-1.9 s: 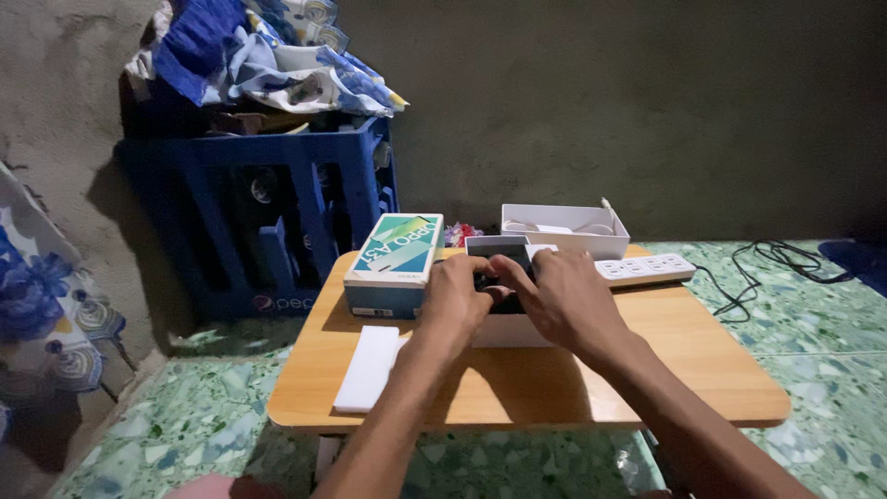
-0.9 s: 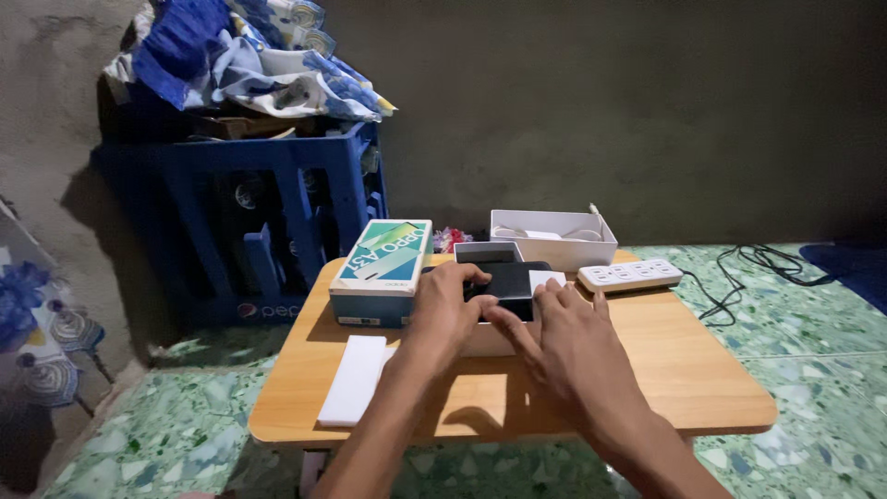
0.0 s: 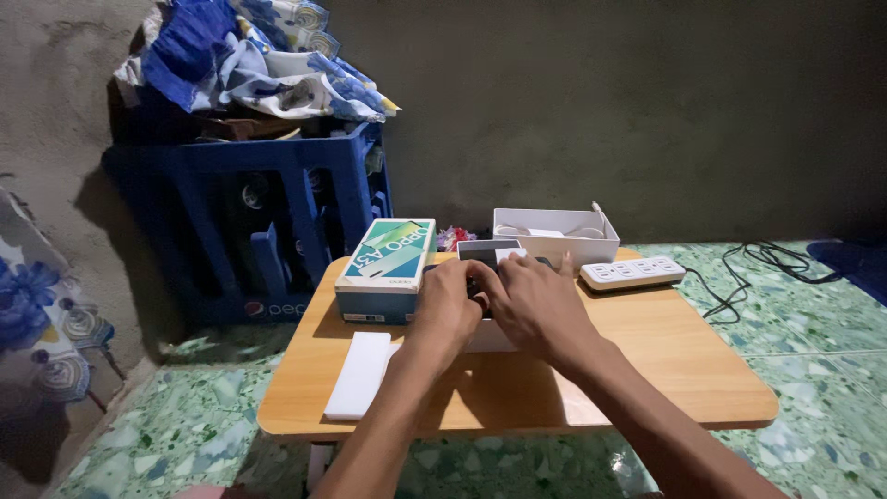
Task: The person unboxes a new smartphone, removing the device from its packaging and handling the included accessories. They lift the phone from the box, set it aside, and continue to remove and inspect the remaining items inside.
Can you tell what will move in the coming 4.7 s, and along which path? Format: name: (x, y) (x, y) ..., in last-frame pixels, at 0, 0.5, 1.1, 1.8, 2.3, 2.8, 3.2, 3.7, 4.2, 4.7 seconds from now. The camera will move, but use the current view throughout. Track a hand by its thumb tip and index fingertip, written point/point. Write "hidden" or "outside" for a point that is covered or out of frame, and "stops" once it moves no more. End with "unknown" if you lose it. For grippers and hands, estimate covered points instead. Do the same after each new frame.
black smartphone: (493, 281) (498, 279) (497, 281) (505, 281) (510, 281) (502, 283) (507, 280) (515, 282) (524, 278) (511, 285)
small white wipe: (511, 259) (509, 273) (522, 275) (550, 273) (559, 283) (518, 272) (504, 266) (510, 278) (496, 273) (500, 282)
left hand: (485, 296)/(486, 279) (481, 299)/(485, 284) (498, 298)/(492, 279) (499, 301)/(491, 280) (499, 301)/(490, 280) (487, 306)/(492, 279) (493, 299)/(485, 264) (483, 310)/(483, 263) (490, 304)/(495, 269) (487, 277)/(479, 300)
right hand: (485, 293)/(474, 259) (497, 293)/(500, 297) (506, 297)/(516, 284) (529, 292)/(545, 304) (516, 320)/(551, 283) (495, 303)/(488, 282) (493, 291)/(480, 269) (496, 300)/(494, 291) (484, 295)/(488, 272) (523, 270)/(528, 305)

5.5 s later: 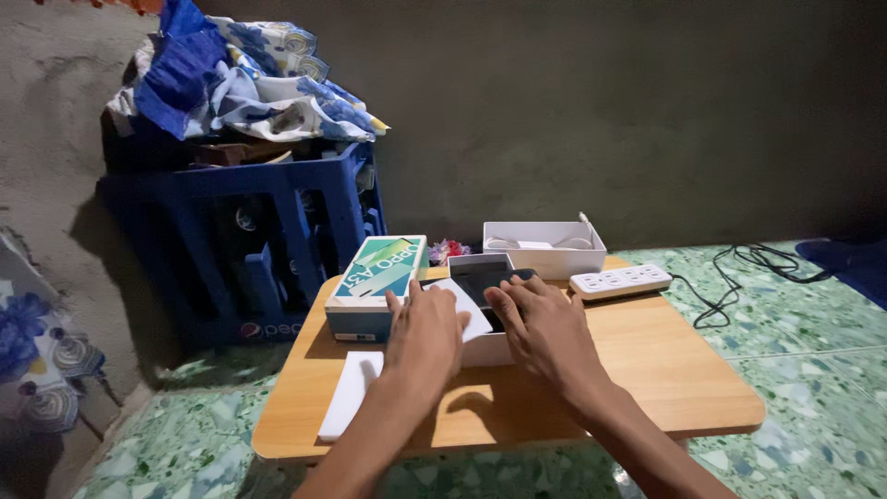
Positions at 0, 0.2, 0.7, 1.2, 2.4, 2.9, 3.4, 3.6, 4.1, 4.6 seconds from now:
black smartphone: (485, 286) (487, 289) (486, 288) (483, 289) (482, 290) (486, 295) (500, 298) (486, 297) stops
small white wipe: (462, 306) (466, 306) (461, 307) (454, 309) (450, 309) (466, 308) (480, 294) (462, 314) (453, 298) (455, 303)
left hand: (468, 311)/(448, 308) (474, 304)/(448, 309) (466, 308)/(444, 317) (459, 313)/(439, 320) (459, 314)/(435, 315) (473, 311)/(452, 317) (491, 299)/(470, 305) (467, 318)/(449, 320) (454, 303)/(437, 313) (455, 310)/(434, 298)
right hand: (496, 299)/(497, 295) (498, 301)/(503, 295) (493, 300)/(505, 297) (485, 300)/(503, 285) (477, 336)/(514, 284) (485, 337)/(514, 286) (484, 355)/(513, 286) (482, 354)/(514, 286) (481, 349)/(512, 287) (472, 362)/(513, 292)

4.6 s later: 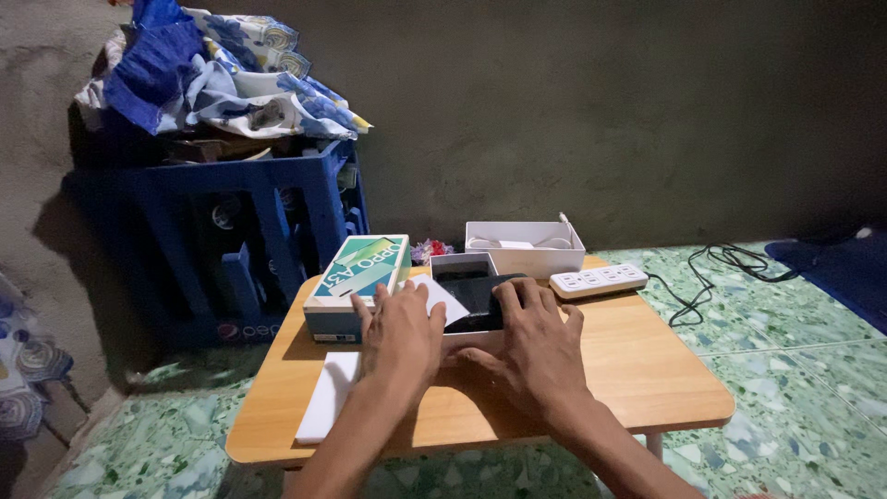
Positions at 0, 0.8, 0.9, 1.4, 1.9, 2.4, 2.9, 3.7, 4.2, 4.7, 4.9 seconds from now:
small white wipe: (438, 299) (440, 300) (439, 300) (440, 305) (438, 308) (442, 305) (443, 289) (452, 286) (450, 289) (447, 291) (433, 288)
left hand: (438, 306)/(417, 294) (442, 313)/(424, 289) (443, 312)/(426, 299) (435, 317)/(418, 292) (440, 303)/(417, 296) (435, 295)/(420, 326) (440, 271)/(421, 279) (450, 277)/(440, 291) (463, 269)/(464, 282) (446, 286)/(439, 281) (435, 291)/(422, 296)
right hand: (455, 359)/(497, 288) (447, 342)/(480, 274) (445, 340)/(477, 271) (448, 344)/(479, 272) (454, 340)/(481, 270) (450, 338)/(481, 270) stops

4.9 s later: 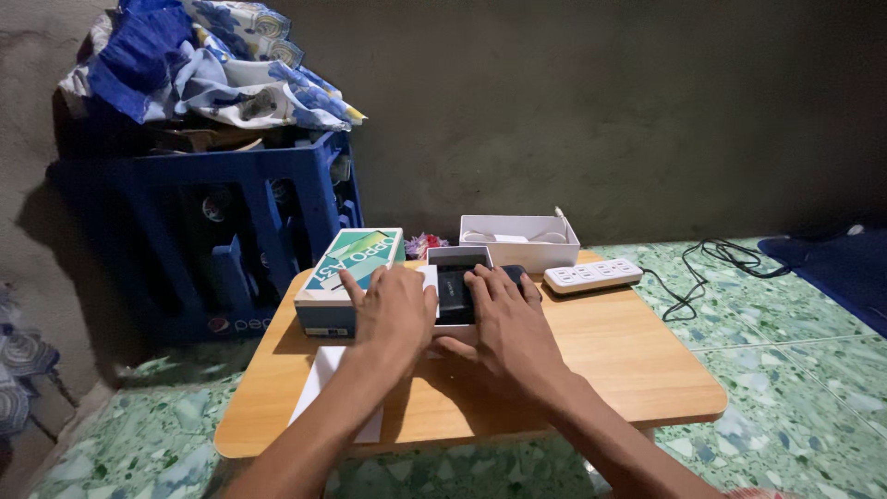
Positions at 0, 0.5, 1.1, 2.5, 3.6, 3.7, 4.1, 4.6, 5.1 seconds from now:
small white wipe: (428, 286) (423, 286) hidden (461, 310) (459, 301) (454, 303) (466, 306) (449, 307) (443, 300)
left hand: (430, 289)/(417, 294) (441, 304)/(419, 308) (462, 324)/(453, 308) (460, 312)/(454, 295) (458, 309)/(451, 293) (445, 312)/(436, 292) (466, 311)/(465, 285) (438, 312)/(431, 301) (422, 300)/(413, 305)
right hand: (439, 339)/(476, 274) (444, 336)/(475, 274) (474, 335)/(469, 272) (458, 360)/(472, 263) (450, 358)/(485, 264) (445, 356)/(487, 265) (449, 358)/(481, 263) (453, 361)/(479, 268) (494, 371)/(483, 282)

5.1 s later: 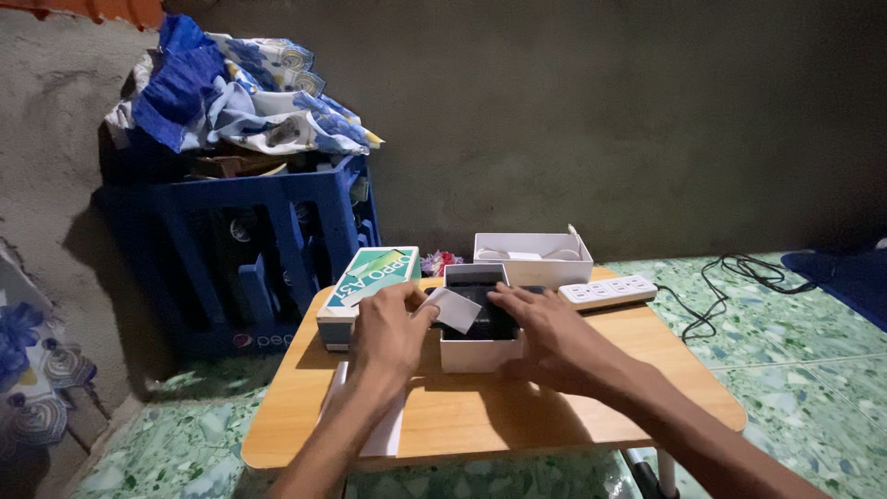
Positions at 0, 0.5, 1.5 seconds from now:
black smartphone: (481, 301) (473, 302) (523, 270)
small white wipe: (453, 309) (473, 325) (482, 304)
left hand: (433, 309)/(424, 315) (457, 331)/(454, 327) (465, 306)/(461, 295)
right hand: (503, 378)/(492, 292) (521, 326)/(504, 290) (574, 267)/(557, 284)

